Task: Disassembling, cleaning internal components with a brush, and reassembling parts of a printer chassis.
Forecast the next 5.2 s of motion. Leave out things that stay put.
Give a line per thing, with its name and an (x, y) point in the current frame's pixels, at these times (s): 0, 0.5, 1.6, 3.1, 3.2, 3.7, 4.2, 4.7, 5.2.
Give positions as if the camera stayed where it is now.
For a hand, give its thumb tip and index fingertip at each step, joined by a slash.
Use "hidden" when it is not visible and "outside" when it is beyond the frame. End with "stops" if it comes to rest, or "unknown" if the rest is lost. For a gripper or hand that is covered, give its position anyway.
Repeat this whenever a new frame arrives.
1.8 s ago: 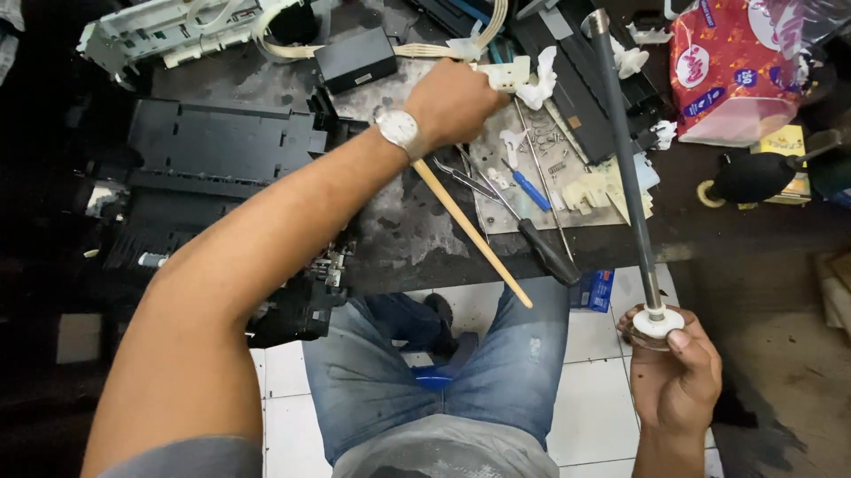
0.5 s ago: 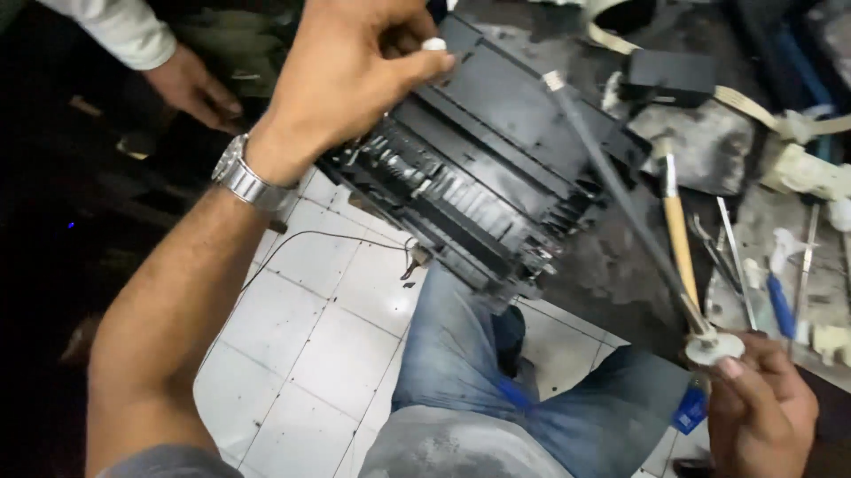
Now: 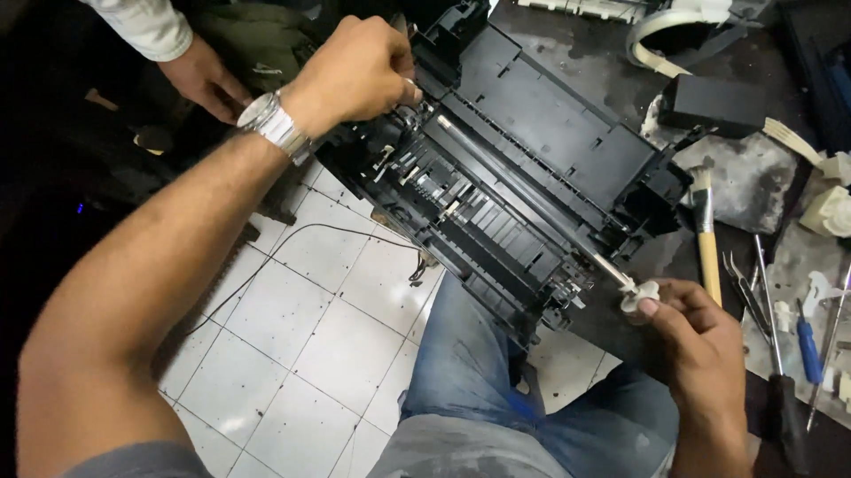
black roller shaft with white gear: (535, 203) (520, 199) (509, 203) (509, 211) (508, 213) (512, 207) (510, 207) (504, 210) (512, 211)
left hand: (411, 96)/(400, 88) (408, 103)/(401, 103) (412, 120)/(405, 127) (424, 131)/(414, 134) (424, 130)/(415, 133) (426, 127)/(412, 130) (424, 131)/(410, 131) (427, 129)/(414, 131) (413, 121)/(407, 132)
right hand: (653, 307)/(650, 289) (632, 300)/(630, 283) (619, 287)/(623, 270) (632, 277)/(602, 309) (627, 280)/(599, 311) (600, 308)/(609, 280) (594, 302)/(606, 291) (616, 330)/(640, 301) (609, 320)/(632, 286)

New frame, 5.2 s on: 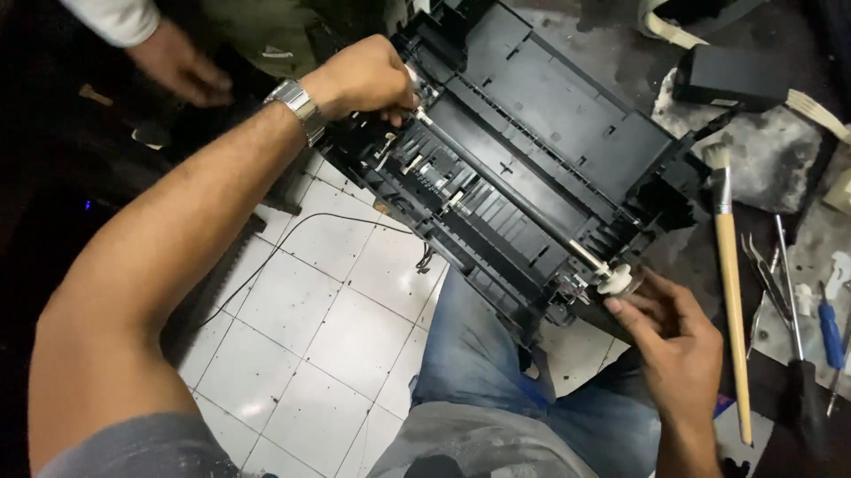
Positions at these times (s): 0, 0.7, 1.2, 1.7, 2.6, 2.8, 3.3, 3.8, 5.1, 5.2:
left hand: (409, 100)/(403, 114) (416, 103)/(409, 111) (414, 100)/(412, 106) (416, 101)/(412, 99) (407, 98)/(414, 96) (407, 97)/(407, 94) (408, 96)/(408, 92) (407, 99)/(411, 96) stops
right hand: (615, 309)/(640, 274) (660, 283)/(634, 278) (649, 288)/(615, 306) (646, 288)/(608, 310) (644, 294)/(608, 313) (640, 295)/(608, 310) (642, 297)/(611, 312) (637, 304)/(616, 305) (632, 296)/(617, 293) (634, 291)/(612, 299)

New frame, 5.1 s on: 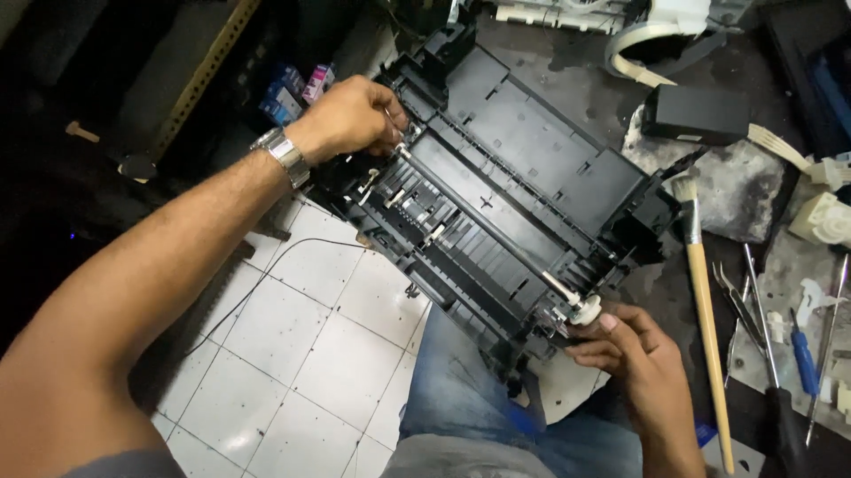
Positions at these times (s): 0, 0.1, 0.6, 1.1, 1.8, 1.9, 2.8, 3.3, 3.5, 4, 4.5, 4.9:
right hand: (613, 318)/(600, 314) (615, 313)/(595, 321) (608, 322)/(602, 319) (582, 336)/(591, 323) (583, 343)/(588, 326) (587, 339)/(593, 324) (592, 343)/(590, 333) (583, 336)/(585, 325) (580, 339)/(585, 324) (591, 333)/(588, 326) (576, 339)/(583, 326) (574, 342)/(579, 329)

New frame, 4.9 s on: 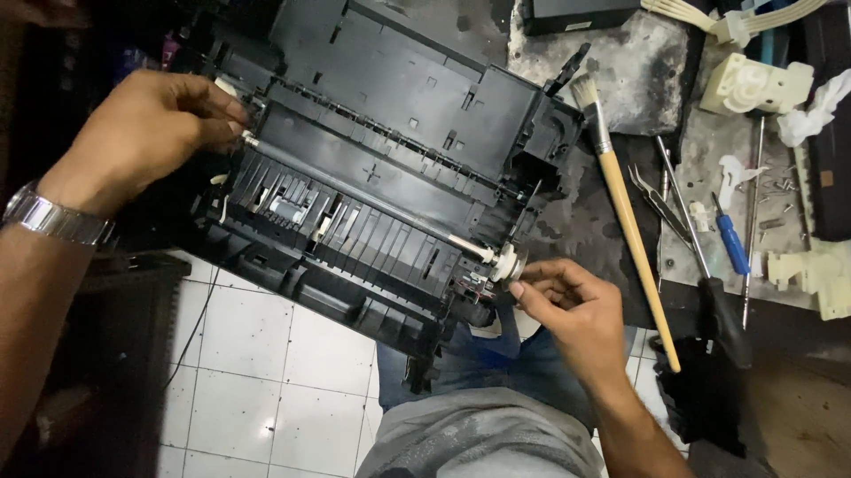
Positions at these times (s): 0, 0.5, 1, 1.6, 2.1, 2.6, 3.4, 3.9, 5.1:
left hand: (228, 134)/(238, 122) (226, 140)/(233, 124) (220, 140)/(235, 118) (221, 135)/(240, 122) (230, 129)/(236, 121) (227, 131)/(239, 126) (235, 130)/(230, 124) (228, 132)/(231, 125) (206, 140)/(238, 135)
right hand: (516, 295)/(519, 277) (509, 307)/(519, 283) (523, 292)/(526, 271) (552, 277)/(551, 266) (541, 276)/(538, 272) (529, 289)/(536, 276) (525, 294)/(535, 275) stops

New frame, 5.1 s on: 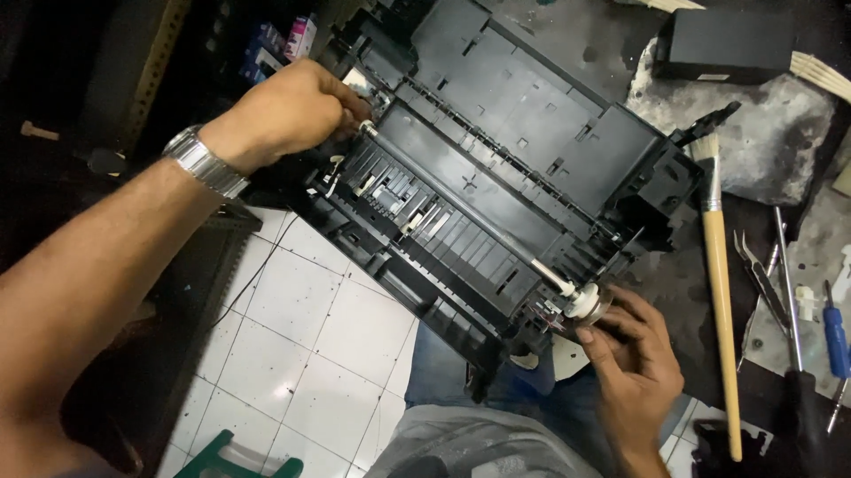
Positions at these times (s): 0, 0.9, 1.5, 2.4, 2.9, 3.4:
black roller shaft with white gear: (472, 211) (471, 213) (457, 216) (444, 229) (502, 265) (508, 260)
black plastic printer chassis: (475, 187) (475, 187) (475, 187) (476, 200) (534, 270) (524, 277)
left hand: (342, 118)/(366, 121) (353, 105)/(376, 87) (334, 284)/(298, 258) (345, 266)/(326, 196) (404, 159)/(460, 114) (474, 138)/(532, 120)
right hand: (582, 335)/(596, 318) (581, 338)/(594, 323) (730, 51)/(716, 60) (626, 151)/(641, 154) (630, 396)/(633, 396) (540, 415)/(540, 413)

